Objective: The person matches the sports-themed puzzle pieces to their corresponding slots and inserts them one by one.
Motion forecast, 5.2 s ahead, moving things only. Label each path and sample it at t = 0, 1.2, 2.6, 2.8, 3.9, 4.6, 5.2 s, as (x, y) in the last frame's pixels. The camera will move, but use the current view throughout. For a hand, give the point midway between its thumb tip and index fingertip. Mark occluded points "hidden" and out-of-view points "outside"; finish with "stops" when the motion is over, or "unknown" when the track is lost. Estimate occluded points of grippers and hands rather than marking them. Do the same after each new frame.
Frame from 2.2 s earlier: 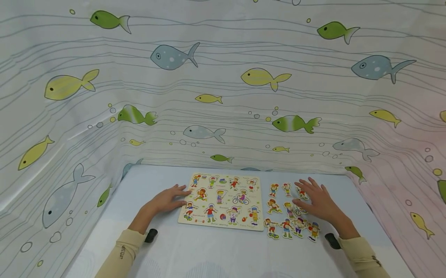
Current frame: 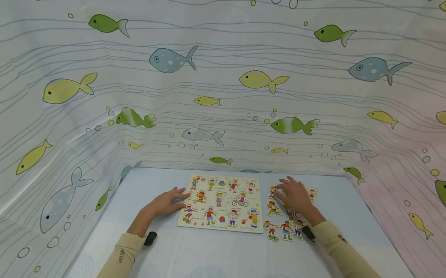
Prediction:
basketball player puzzle piece: (272, 192) (273, 192) (274, 192) (273, 191) (261, 183) (247, 181) (232, 180)
right hand: (273, 192) (270, 194) (270, 194) (270, 193) (257, 184) (243, 182) (229, 181)

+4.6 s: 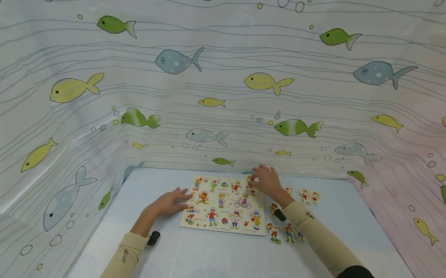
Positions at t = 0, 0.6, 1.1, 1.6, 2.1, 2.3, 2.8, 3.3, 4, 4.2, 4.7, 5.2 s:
basketball player puzzle piece: (250, 182) (235, 181) (225, 180) (215, 180) (209, 181) (207, 181) (202, 181) (198, 182) stops
right hand: (246, 183) (231, 183) (221, 182) (211, 181) (206, 183) (204, 182) (198, 182) (195, 183) stops

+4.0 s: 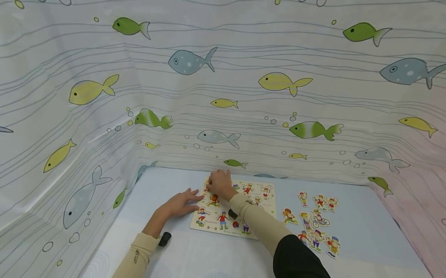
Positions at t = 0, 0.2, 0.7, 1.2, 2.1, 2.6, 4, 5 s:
right hand: (204, 187) (204, 187) (204, 185) (204, 184) (212, 183) (215, 183) (225, 186) (243, 187)

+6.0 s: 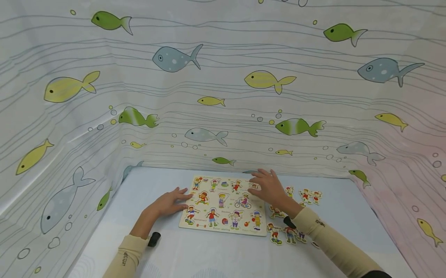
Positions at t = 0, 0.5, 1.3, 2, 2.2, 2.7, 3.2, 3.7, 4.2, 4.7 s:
right hand: (245, 188) (251, 189) (266, 190) (277, 191) (280, 192) (283, 192) stops

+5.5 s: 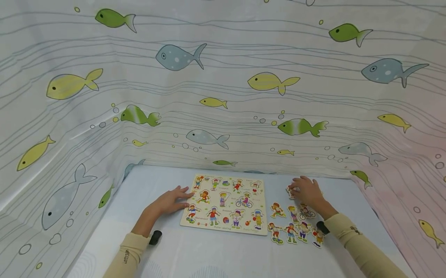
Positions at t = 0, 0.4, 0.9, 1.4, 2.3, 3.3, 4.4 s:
green-shirted child puzzle piece: (291, 192) (290, 190) (289, 189) (285, 187) (270, 185) (256, 187) (244, 187)
right hand: (287, 192) (288, 191) (285, 189) (281, 187) (265, 185) (251, 185) (236, 188)

